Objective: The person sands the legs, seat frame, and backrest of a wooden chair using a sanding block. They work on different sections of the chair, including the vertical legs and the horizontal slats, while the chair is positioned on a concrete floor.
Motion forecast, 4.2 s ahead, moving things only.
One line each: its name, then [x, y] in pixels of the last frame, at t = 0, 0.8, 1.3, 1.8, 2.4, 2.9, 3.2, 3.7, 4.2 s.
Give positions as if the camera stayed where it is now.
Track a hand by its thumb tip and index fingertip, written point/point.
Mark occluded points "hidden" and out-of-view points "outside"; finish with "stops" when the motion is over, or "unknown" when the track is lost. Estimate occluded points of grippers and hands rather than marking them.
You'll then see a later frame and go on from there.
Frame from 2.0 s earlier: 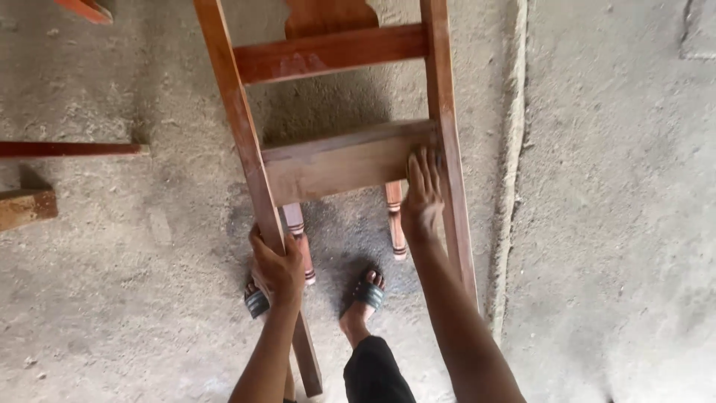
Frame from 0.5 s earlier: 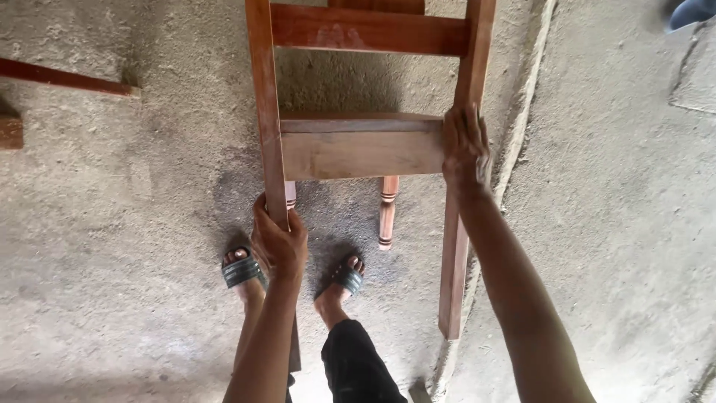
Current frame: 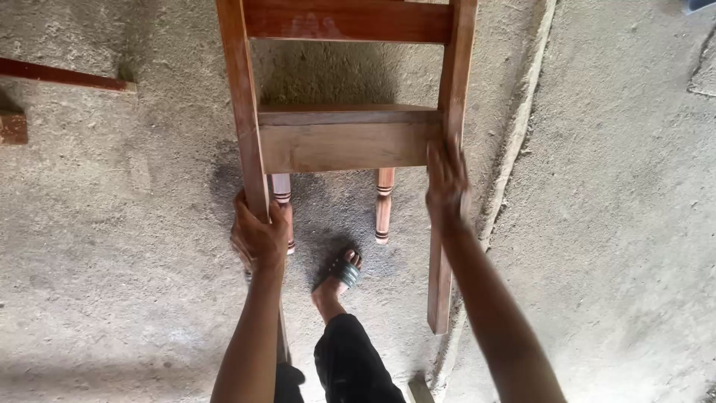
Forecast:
wooden chair with carved back splat: [349, 95] [342, 91] [338, 83] [343, 87] [342, 78] [337, 71] stops
small dark sanding block: [445, 154] [453, 79] [452, 75] [451, 74] outside [446, 18] [439, 12] outside outside
left hand: [269, 202]/[247, 189] [274, 196]/[247, 185] [271, 190]/[246, 180] [282, 188]/[247, 182] [259, 82]/[242, 107] [257, 87]/[241, 112] stops
right hand: [445, 154]/[431, 139] [465, 111]/[442, 84] [442, 84]/[442, 66] [447, 80]/[438, 61] [456, 15]/outside [447, 37]/[434, 8] [434, 28]/[430, 4] outside outside

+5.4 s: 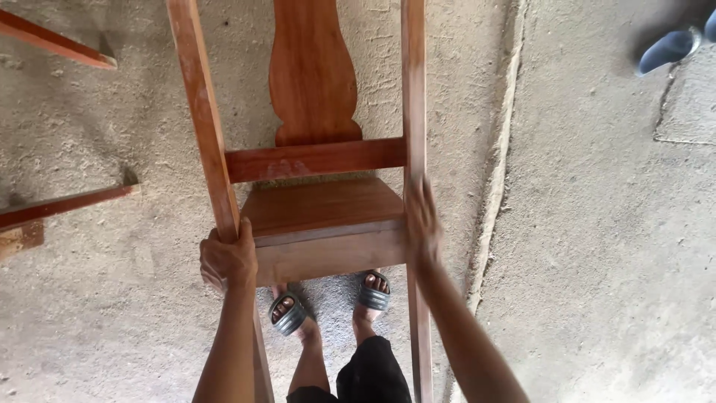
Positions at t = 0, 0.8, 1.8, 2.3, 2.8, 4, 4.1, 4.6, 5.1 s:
small dark sanding block: [418, 193] [405, 174] [402, 127] [248, 159] [243, 160] [230, 174] [230, 155] [244, 179] [335, 167]
left hand: [248, 216]/[232, 234] [239, 223]/[222, 235] [243, 224]/[230, 236] [244, 225]/[230, 237] [244, 224]/[232, 239] [207, 218]/[225, 224] stops
right hand: [430, 208]/[408, 178] [396, 169]/[387, 162] [397, 141]/[392, 127] [271, 177]/[252, 157] [254, 185]/[233, 171] [222, 184]/[219, 159] [219, 170]/[215, 147] [233, 187]/[225, 169] [324, 190]/[316, 172]

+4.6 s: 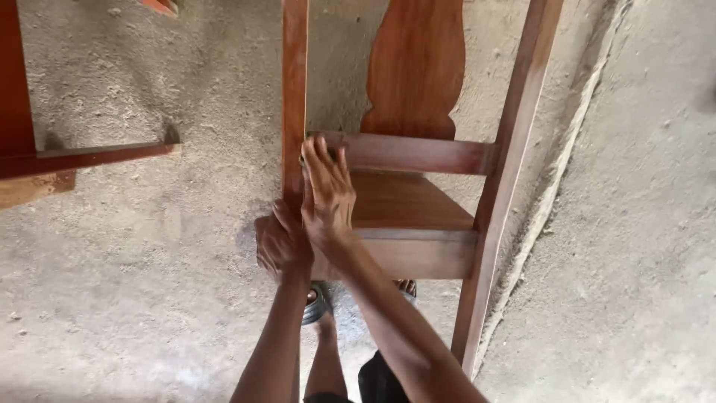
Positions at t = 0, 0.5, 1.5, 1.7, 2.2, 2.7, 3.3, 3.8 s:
small dark sanding block: [323, 151] [427, 159] [321, 115] [319, 119] [417, 147] [468, 142] [453, 141] [438, 117]
right hand: [309, 158]/[305, 136] [407, 181]/[406, 160] [315, 146]/[306, 132] [312, 140]/[301, 126] [412, 162]/[394, 146] [463, 165]/[450, 138] [434, 159]/[438, 137] [437, 127]/[422, 109]

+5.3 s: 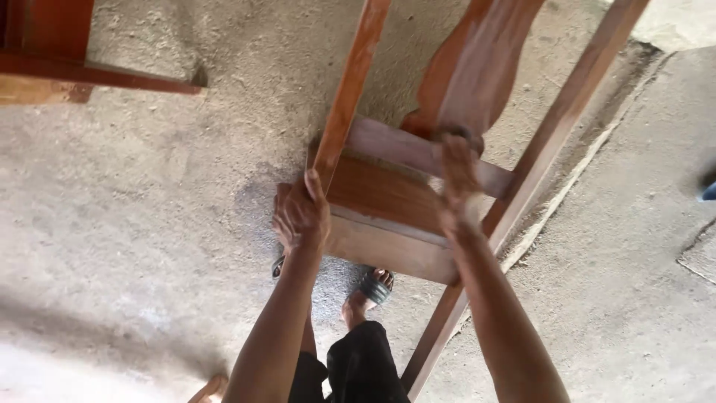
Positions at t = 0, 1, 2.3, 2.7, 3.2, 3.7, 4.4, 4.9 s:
small dark sanding block: [459, 141] [338, 206] [339, 189] [345, 165] [345, 182] [341, 189] [365, 191] [362, 119]
left hand: [311, 169]/[308, 178] [305, 173]/[308, 187] [300, 181]/[302, 181] stops
right hand: [468, 146]/[465, 123] [397, 220]/[389, 206] [346, 186]/[341, 174] [346, 178]/[343, 163] [346, 186]/[345, 170] [345, 192]/[342, 180] [374, 194]/[373, 175] [359, 144]/[366, 128]

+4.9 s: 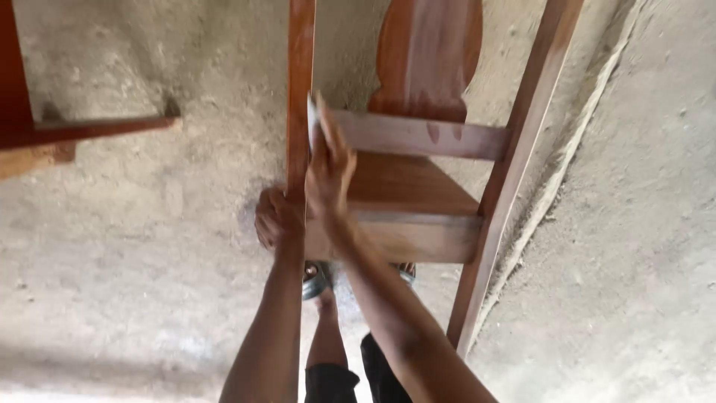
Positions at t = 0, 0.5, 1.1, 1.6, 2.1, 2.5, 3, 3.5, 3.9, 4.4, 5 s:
wooden chair with carved back splat: [399, 171] [400, 183] [400, 171] [400, 173] [386, 179] [383, 190] [386, 187] [392, 195] [391, 201] [387, 199] [412, 160]
small dark sanding block: [314, 115] [309, 152] [306, 163] [292, 102] [286, 102] [260, 130] [277, 150] [288, 259] [291, 224] [269, 291] [298, 213]
left hand: [275, 194]/[287, 195] [274, 191]/[285, 193] [273, 193]/[281, 195] [270, 266]/[281, 262] [265, 278]/[270, 274] [265, 287]/[272, 285] [269, 281]/[275, 278] [274, 278]/[277, 277] [273, 286]/[284, 288] [265, 282]/[275, 274] [303, 206]/[294, 214]
right hand: [319, 142]/[320, 124] [315, 152]/[315, 126] [331, 191]/[309, 168] [289, 141]/[284, 129] [292, 145]/[292, 132] [267, 164]/[256, 141] [283, 178]/[279, 162] [288, 230]/[278, 219] [291, 235]/[279, 226] [359, 255]/[361, 243] [435, 171]/[429, 182]

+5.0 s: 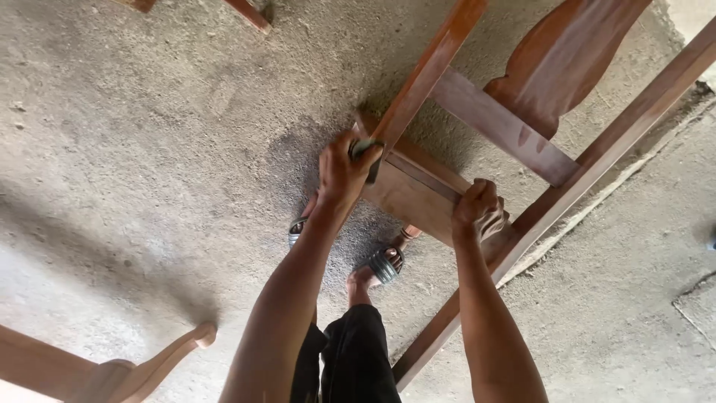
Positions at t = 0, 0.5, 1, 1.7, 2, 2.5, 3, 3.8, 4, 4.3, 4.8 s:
wooden chair with carved back splat: [470, 162] [471, 161] [472, 162] [471, 162] [470, 163] [472, 163] [475, 165] [489, 167] stops
small dark sanding block: [366, 157] [355, 173] [375, 141] [362, 123] [428, 66] [438, 41] [352, 224] [558, 203] [615, 144] [641, 249] [574, 225]
left hand: [376, 152]/[360, 156] [374, 156]/[360, 154] [388, 139]/[371, 137] [360, 122]/[356, 111] [408, 98]/[431, 73] [424, 62]/[441, 44] [365, 232]/[374, 219] [475, 188]/[458, 174] [474, 186]/[459, 175] [472, 184]/[458, 175] [478, 186]/[461, 175]
right hand: [488, 180]/[473, 189] [480, 177]/[471, 186] [481, 177]/[467, 186] [482, 176]/[471, 186] [482, 179]/[472, 189] [477, 176]/[471, 182] [477, 182]/[479, 180] [551, 217]/[555, 190] [596, 162]/[607, 147] [638, 236]/[616, 238] [579, 219]/[570, 207]

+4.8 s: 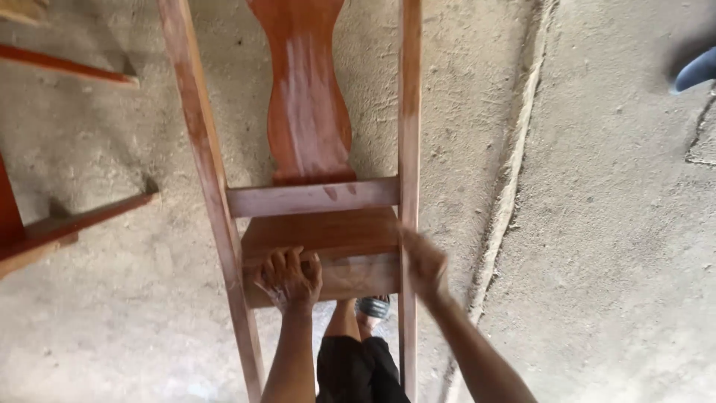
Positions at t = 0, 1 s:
small dark sanding block: [407, 237] [398, 171]
right hand: [408, 230]/[396, 222] [390, 166]/[385, 160]

